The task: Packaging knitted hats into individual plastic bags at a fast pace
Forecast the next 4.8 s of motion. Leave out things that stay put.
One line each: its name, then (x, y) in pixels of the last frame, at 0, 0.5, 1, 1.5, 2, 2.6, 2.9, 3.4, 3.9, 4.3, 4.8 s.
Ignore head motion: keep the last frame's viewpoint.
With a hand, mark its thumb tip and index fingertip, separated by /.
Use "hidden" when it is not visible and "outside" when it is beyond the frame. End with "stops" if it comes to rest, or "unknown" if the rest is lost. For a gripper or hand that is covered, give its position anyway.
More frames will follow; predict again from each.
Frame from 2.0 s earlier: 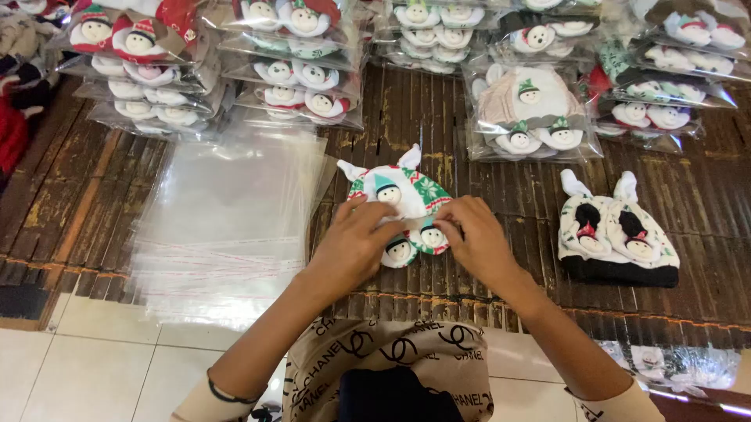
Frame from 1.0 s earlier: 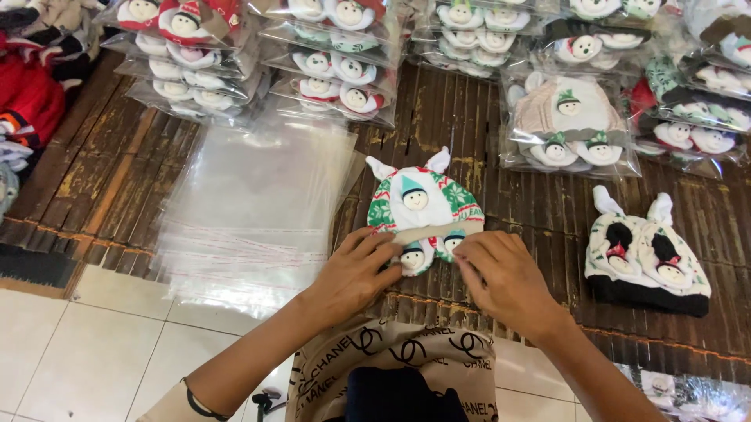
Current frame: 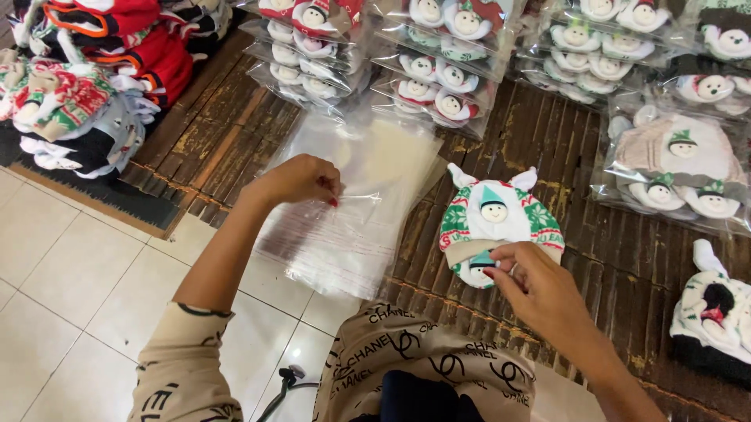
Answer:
green patterned hat with matching booties: (500, 227) (507, 225) (507, 225) (507, 225) (513, 249) (557, 270) (558, 271) (607, 279) (571, 287) (547, 275) (550, 263)
clear plastic bag: (350, 199) (395, 181) (461, 234) (388, 147) (491, 120) (487, 177) (472, 186) (476, 177) (487, 175) (505, 165) (474, 175)
left hand: (331, 203)/(334, 200) (400, 198)/(398, 203) (440, 288)/(433, 272) (361, 228)/(361, 265) (500, 201)/(526, 194) (527, 255)/(557, 249) (525, 262)/(555, 253) (495, 232)/(503, 226) (509, 228)/(515, 224) (510, 227)/(532, 220) (516, 199)/(544, 183)
right hand: (491, 277)/(491, 259) (436, 264)/(428, 221) (451, 272)/(457, 279) (546, 238)/(569, 246) (550, 244)/(558, 223) (611, 263)/(609, 273) (563, 282)/(607, 261) (622, 293)/(671, 267) (570, 293)/(605, 248) (564, 284)/(590, 253) (564, 275)/(598, 247)

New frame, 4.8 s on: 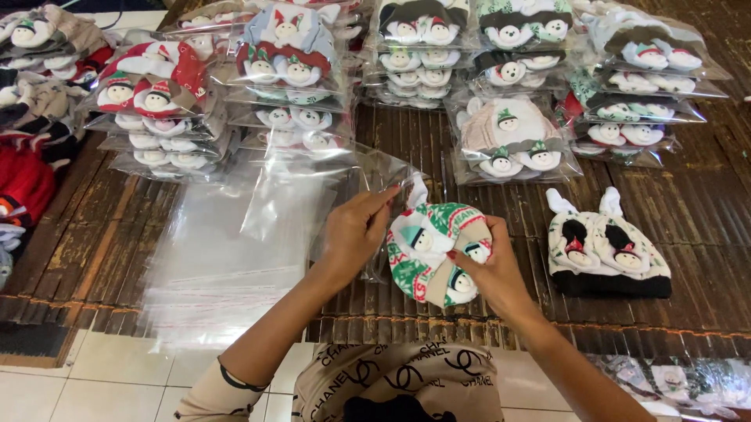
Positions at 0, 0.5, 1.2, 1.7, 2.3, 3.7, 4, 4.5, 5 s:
green patterned hat with matching booties: (438, 251) (484, 230) (441, 241) (437, 238) (433, 244) (426, 230) (421, 232) (423, 226) (422, 221)
clear plastic bag: (329, 199) (349, 201) (344, 195) (360, 194) (362, 191) (414, 178) (422, 185) (414, 182) (415, 182)
left hand: (382, 207)/(398, 187) (381, 214)/(395, 203) (392, 226)/(405, 208) (422, 240)/(440, 220) (436, 246)/(454, 235) (398, 274)/(398, 230) (377, 256)/(373, 229) (381, 265)/(385, 215) (382, 246)/(389, 206)
right hand: (451, 257)/(469, 224) (486, 240)/(491, 212) (447, 246)/(464, 225) (444, 246)/(462, 223) (449, 253)/(461, 224) (462, 266)/(456, 201) (449, 266)/(455, 223) (468, 247)/(459, 223) (460, 253)/(453, 201)

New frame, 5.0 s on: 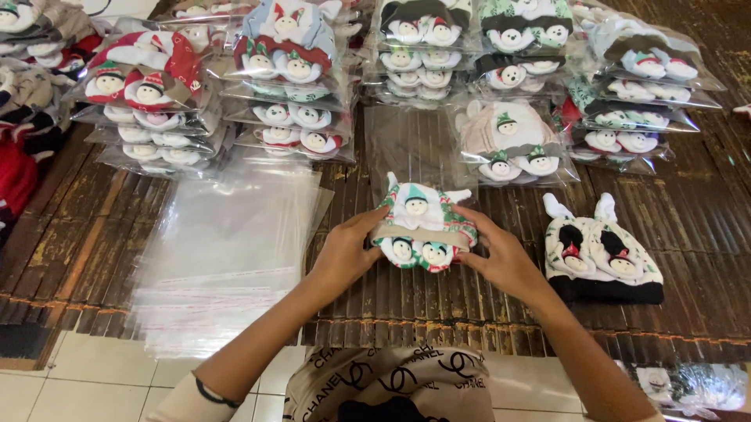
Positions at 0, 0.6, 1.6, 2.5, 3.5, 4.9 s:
green patterned hat with matching booties: (421, 225) (409, 243) (409, 252) (417, 241) (407, 224) (402, 212)
clear plastic bag: (415, 185) (405, 201) (404, 218) (410, 210) (407, 232) (413, 243)
left hand: (380, 249)/(389, 209) (357, 268)/(355, 231) (397, 304)/(388, 257) (393, 284)/(413, 249) (439, 309)/(455, 273) (352, 262)/(350, 262)
right hand: (458, 258)/(453, 206) (435, 294)/(455, 245) (416, 332)/(414, 303) (416, 312)/(421, 262) (399, 301)/(403, 281) (477, 239)/(477, 244)

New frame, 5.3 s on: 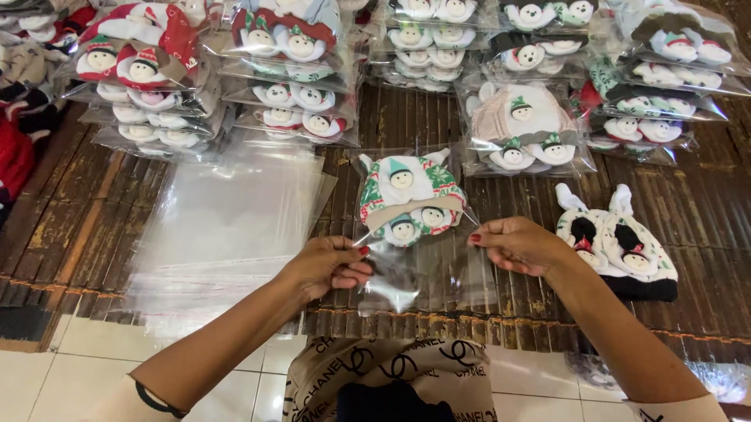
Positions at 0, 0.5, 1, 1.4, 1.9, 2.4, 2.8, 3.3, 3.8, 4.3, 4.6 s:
green patterned hat with matching booties: (408, 197) (409, 203) (406, 199) (422, 185) (535, 108) stops
clear plastic bag: (417, 225) (411, 206) (406, 204) (423, 187) (534, 112) stops
white hat with black brim: (617, 252) (617, 252) (617, 252) (617, 252) (617, 252) (597, 255) (585, 231) (408, 249) (403, 245) (394, 242) (394, 242)
white snowman bootie: (632, 249) (632, 249) (632, 249) (632, 249) hidden hidden hidden (428, 239) (431, 231) (477, 238) (481, 238)
white snowman bootie: (583, 237) (583, 237) (583, 237) (583, 237) (583, 237) (583, 237) (488, 241) (387, 245) (371, 236) (363, 241) (366, 241)
left hand: (364, 249)/(362, 251) (352, 250)/(357, 249) (368, 222)/(344, 219) (374, 217)/(357, 200) (475, 136)/(487, 124) (445, 151)/(446, 128) (402, 194)/(407, 185) (383, 247)/(370, 208) (365, 244)/(362, 191) (348, 229)/(352, 220) (359, 216)/(362, 211)
right hand: (477, 237)/(478, 241) (479, 246)/(475, 245) (470, 200)/(481, 192) (479, 196)/(488, 193) (592, 145)/(589, 135) (587, 309)/(577, 242) (604, 258)/(607, 230) (449, 249)/(424, 233) (442, 232)/(447, 216) (482, 235)/(494, 203) (374, 264)/(367, 239)

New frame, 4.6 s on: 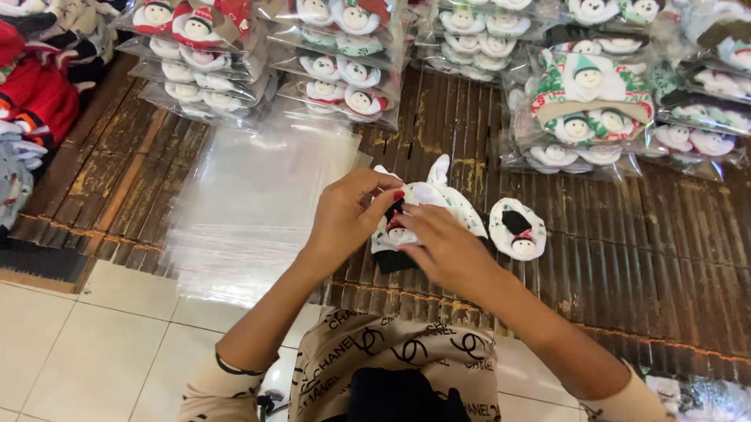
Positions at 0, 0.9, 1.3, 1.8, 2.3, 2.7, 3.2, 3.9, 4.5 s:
white snowman bootie: (518, 230) (518, 230) (518, 230) (518, 230) (518, 230) (518, 230) (518, 230) (514, 224) (455, 258)
white snowman bootie: (397, 220) (508, 207) (434, 247) (420, 259) (420, 262) (421, 259) (454, 273) stops
left hand: (397, 194)/(401, 189) (423, 254)/(438, 230) (419, 213)/(428, 206) (401, 235)/(414, 221) (401, 264)/(412, 233) (392, 253)/(413, 230) (389, 259)/(405, 264) (432, 245)/(443, 237) (455, 230)/(456, 228)
right hand: (403, 245)/(399, 219) (539, 211)/(526, 212) (423, 270)/(423, 258) (435, 270)/(423, 253) (423, 264)/(422, 245) (428, 268)/(428, 259) (448, 245)/(439, 240) (528, 254)/(510, 230) (454, 283)/(441, 269)

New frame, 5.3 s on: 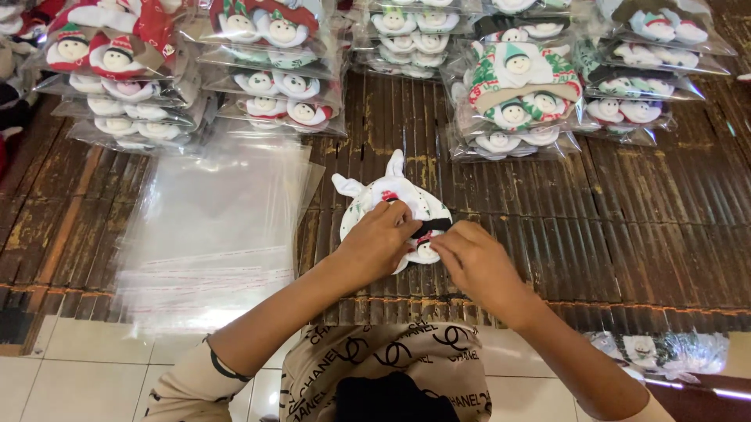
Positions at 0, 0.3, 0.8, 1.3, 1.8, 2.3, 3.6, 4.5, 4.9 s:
white snowman bootie: (399, 265) (399, 265) (399, 265) (399, 265) (374, 249) (366, 248) hidden hidden hidden
clear plastic bag: hidden hidden hidden (217, 226) (217, 226) (217, 226) (209, 217) (275, 213) (329, 245)
left hand: (408, 247)/(417, 225) (406, 255)/(416, 225) (407, 254)/(422, 230) (374, 238)/(383, 236) (369, 256)/(373, 243) (366, 254)/(377, 243) (272, 213)/(279, 212) (323, 243)/(324, 243) (350, 255)/(351, 233)
right hand: (437, 247)/(435, 244) (432, 252)/(433, 236) (436, 240)/(430, 234) (431, 223)/(430, 219) (397, 250)/(392, 244) (398, 260)/(391, 258) (327, 247)/(316, 219) (358, 230)/(367, 231) (360, 239)/(370, 215)

